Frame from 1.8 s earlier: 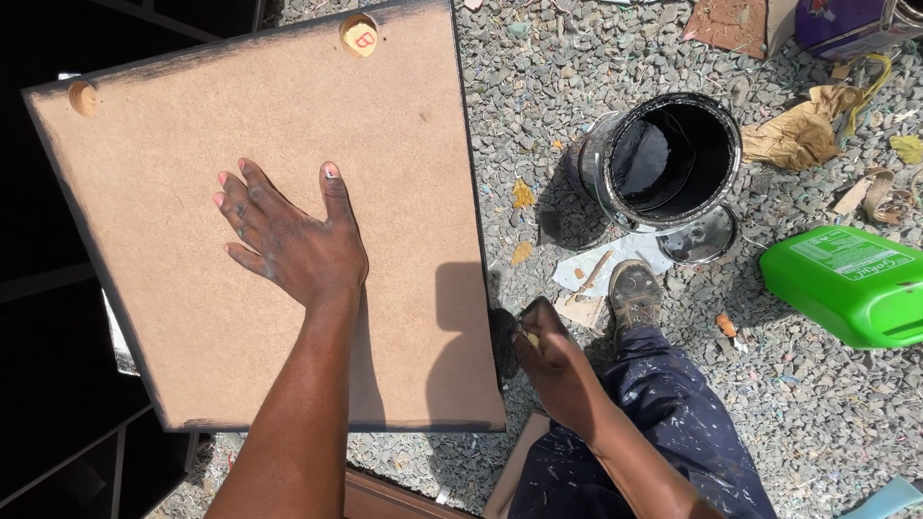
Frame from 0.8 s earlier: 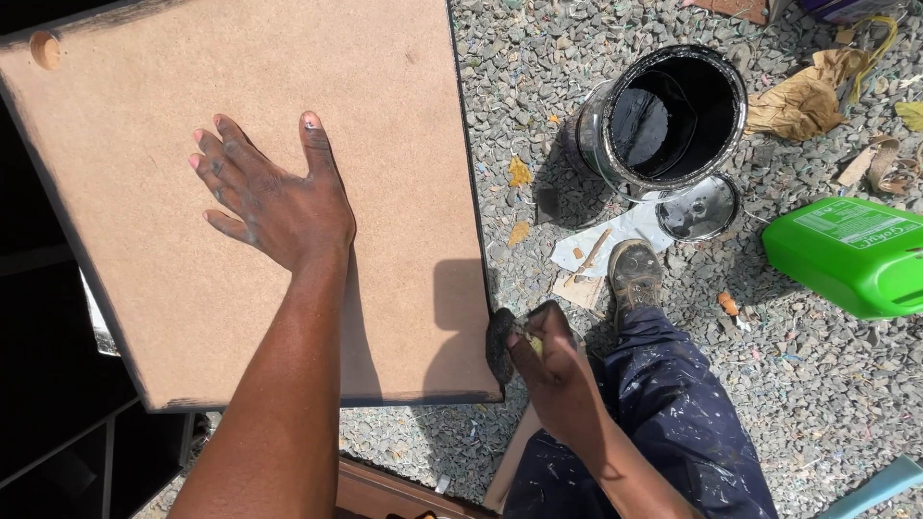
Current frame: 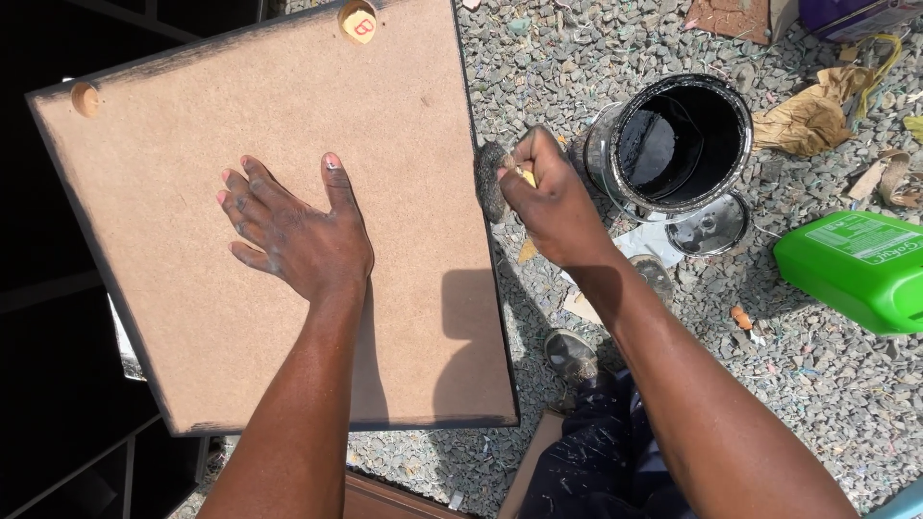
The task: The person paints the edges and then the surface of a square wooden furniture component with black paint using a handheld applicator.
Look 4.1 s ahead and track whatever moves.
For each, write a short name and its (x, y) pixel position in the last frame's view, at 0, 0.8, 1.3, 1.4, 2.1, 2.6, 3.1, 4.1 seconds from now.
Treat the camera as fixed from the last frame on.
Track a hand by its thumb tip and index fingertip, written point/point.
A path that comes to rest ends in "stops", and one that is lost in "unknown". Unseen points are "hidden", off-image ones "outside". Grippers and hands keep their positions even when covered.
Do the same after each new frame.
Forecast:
square wooden panel: (286, 223) (293, 233) (298, 242) (301, 243) (295, 235) (305, 232) stops
black-soaked sponge applicator: (496, 180) (492, 342) outside outside (548, 394) (459, 5) (487, 54) (551, 413)
right hand: (503, 176)/(519, 179) (518, 371)/(498, 353) outside outside (552, 376)/(564, 370) outside (498, 52)/(476, 38) (541, 380)/(524, 387)

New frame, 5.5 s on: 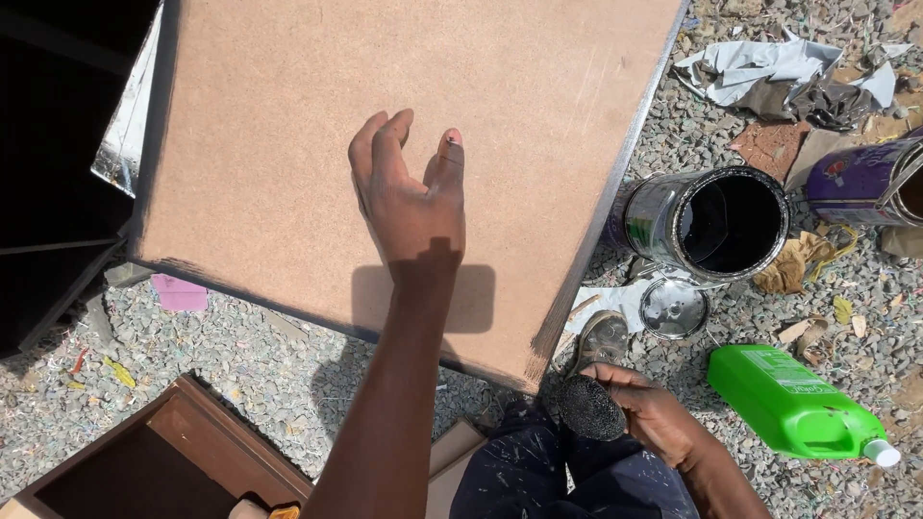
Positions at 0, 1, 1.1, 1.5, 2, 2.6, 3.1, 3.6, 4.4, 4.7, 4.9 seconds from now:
square wooden panel: (389, 151) (389, 151) (389, 151) (389, 151) (389, 151) (389, 151) (389, 151) (389, 151) (386, 132) (395, 126) (403, 119)
black-soaked sponge applicator: (590, 408) (707, 334) (739, 298) (721, 220) (712, 224) (709, 241) (709, 255) (759, 259) (592, 200) (610, 190) (609, 196)
left hand: (454, 146)/(414, 128) (514, 393)/(529, 393) (571, 400)/(582, 399) (714, 315)/(692, 303) (722, 288)/(683, 271) (692, 271)/(672, 257) (686, 265)/(673, 253) (679, 299)/(683, 283) (438, 199)/(319, 114) (445, 197)/(321, 112) (444, 195)/(319, 110)
right hand: (605, 396)/(583, 376) (740, 337)/(722, 335) (763, 295)/(753, 310) (735, 225)/(721, 225) (739, 226)/(716, 237) (729, 235)/(715, 224) (728, 231)/(708, 233) (770, 252)/(733, 235) (617, 209)/(590, 181) (634, 186)/(603, 176) (620, 200)/(593, 197)

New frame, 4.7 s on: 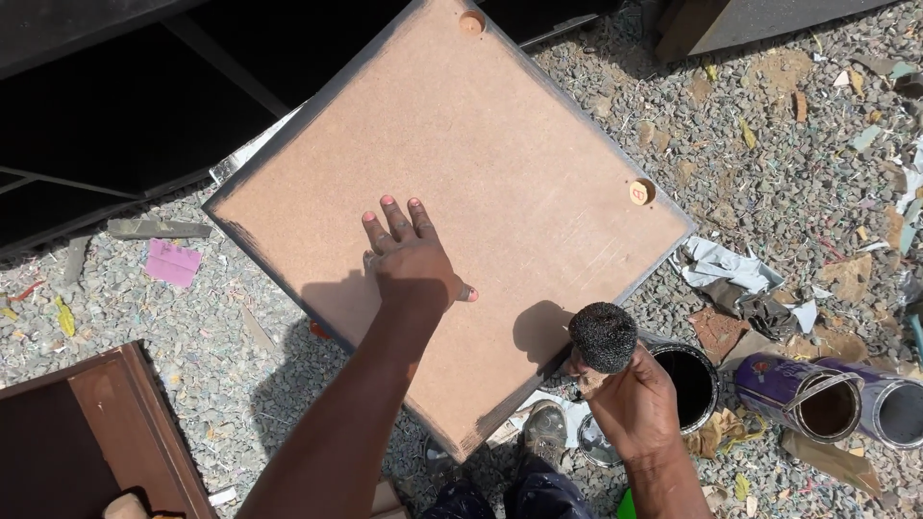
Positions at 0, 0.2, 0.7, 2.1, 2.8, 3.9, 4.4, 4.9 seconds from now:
square wooden panel: (450, 216) (457, 212) (440, 213) (492, 234) (487, 232) (459, 190) (451, 207) (445, 197)
black-soaked sponge applicator: (603, 337) (601, 342) (593, 326) (438, 5) (390, 7) (607, 334) (527, 318) (450, 378)
left hand: (476, 292)/(408, 196) (475, 288)/(406, 192) (382, 129)/(314, 87) (473, 394)/(484, 413) (546, 360)/(551, 362) (402, 357)/(395, 368) (431, 305)/(389, 212) (433, 305)/(394, 205)
right hand: (621, 342)/(599, 324) (608, 348)/(589, 337) (610, 327)/(594, 312) outside (403, 3)/(398, 9) (630, 340)/(632, 342) (519, 335)/(531, 323) (464, 384)/(466, 377)

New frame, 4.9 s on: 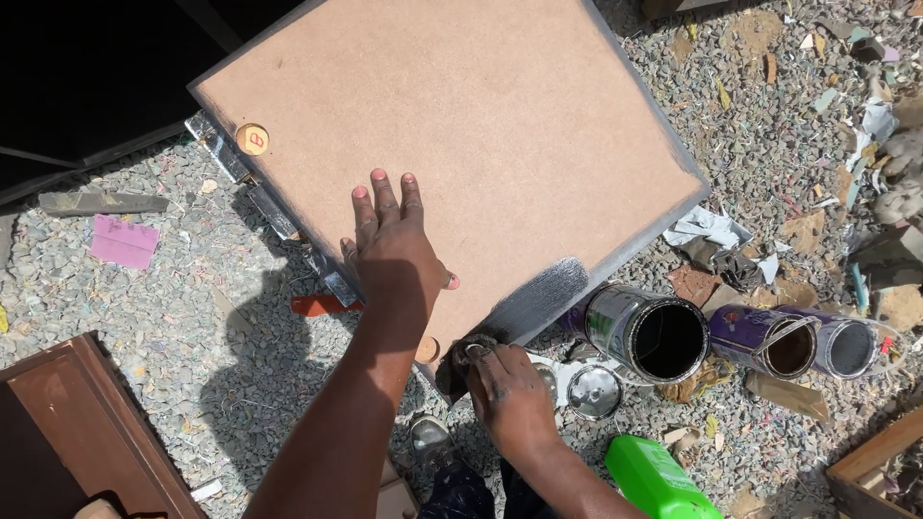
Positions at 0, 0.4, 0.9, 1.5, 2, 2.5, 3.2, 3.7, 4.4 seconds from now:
square wooden panel: (454, 166) (447, 159) (456, 163) (460, 156) (456, 165) (452, 168) (458, 209) stops
black-soaked sponge applicator: (473, 356) (670, 203) (541, 301) (402, 408) (711, 169) (431, 425) (661, 334) (644, 335) (637, 342)
left hand: (454, 282)/(408, 174) (457, 290)/(405, 183) (457, 288)/(407, 182) (451, 286)/(400, 181) (452, 293)/(399, 184) (449, 287)/(397, 178) (654, 433)/(640, 394) (648, 420)/(623, 394) (633, 426)/(613, 403)
right hand: (489, 361)/(490, 354) (672, 212)/(680, 209) (553, 313)/(555, 311) (422, 411)/(421, 411) (720, 168)/(722, 166) (436, 431)/(455, 402) (661, 340)/(662, 331) (660, 343)/(647, 344) (652, 346)/(646, 338)

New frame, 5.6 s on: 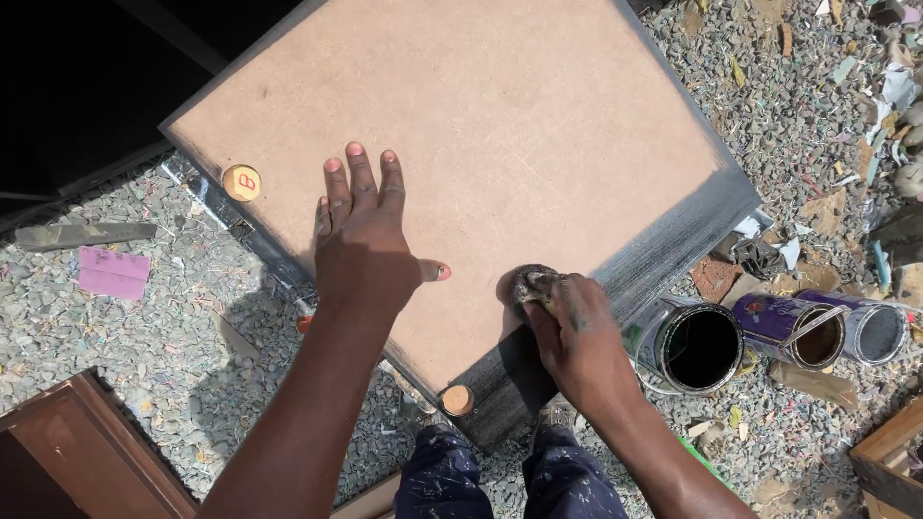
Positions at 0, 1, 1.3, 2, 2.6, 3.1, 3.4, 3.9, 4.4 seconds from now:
square wooden panel: (469, 187) (462, 181) (451, 167) (466, 185) (482, 176) (474, 182) (475, 175) (476, 180) (452, 174)
black-soaked sponge applicator: (534, 288) (476, 387) (777, 119) (713, 164) (645, 181) (697, 112) (383, 405) (682, 115) (392, 415)
left hand: (446, 265)/(389, 150) (448, 278)/(399, 157) (448, 279)/(401, 157) (445, 277)/(401, 159) (453, 281)/(404, 161) (452, 279)/(403, 157) (448, 281)/(402, 161) (448, 286)/(400, 165) (439, 272)/(392, 156)
right hand: (544, 294)/(556, 281) (511, 369)/(501, 353) (770, 128)/(769, 132) (713, 170)/(709, 169) (649, 196)/(650, 192) (706, 118)/(698, 110) (400, 404)/(400, 388) (715, 110)/(709, 113) (395, 428)/(412, 399)

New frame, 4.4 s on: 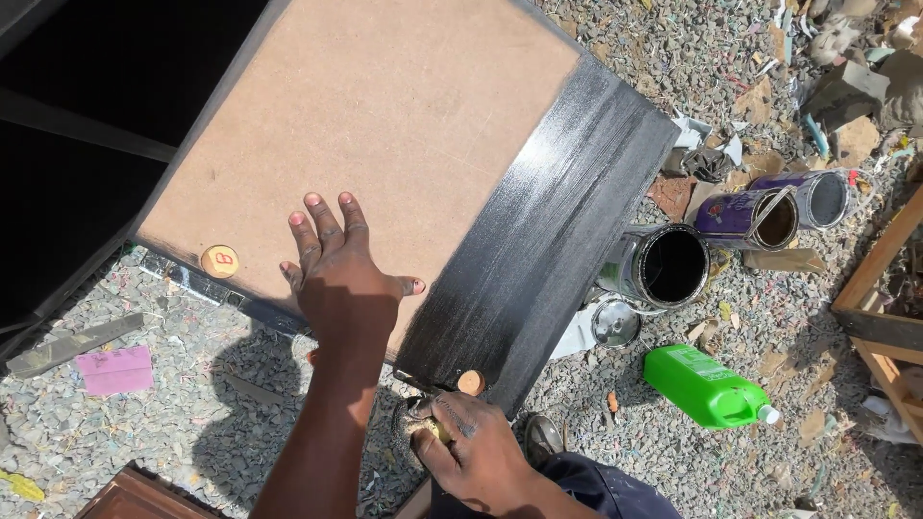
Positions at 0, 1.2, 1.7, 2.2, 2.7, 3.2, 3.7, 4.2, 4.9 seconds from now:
black-soaked sponge applicator: (418, 420) (592, 379) (617, 356) (613, 350) (594, 337) (593, 349) (639, 340) (688, 326) (711, 163)
white paper scrap: (577, 334) (577, 334) (557, 339) (558, 332) (597, 357) (603, 370) (640, 339) (675, 287) (665, 197)
crumpled brown paper: hidden (690, 282) (690, 282) (690, 282) (690, 282) (690, 282) (690, 282) (693, 270) (676, 174)
left hand: (420, 283)/(344, 195) (603, 384)/(602, 395) (619, 358)/(627, 373) (618, 352)/(621, 368) (599, 345)/(603, 352) (598, 354)/(596, 356) (643, 353)/(640, 355) (701, 338)/(672, 328) (717, 164)/(709, 186)
right hand: (424, 431)/(432, 400) (630, 370)/(625, 373) (591, 319)/(590, 328) (602, 326)/(598, 325) (616, 364)/(621, 352) (621, 375)/(612, 360) (656, 347)/(668, 336) (683, 290)/(690, 282) (683, 189)/(684, 178)

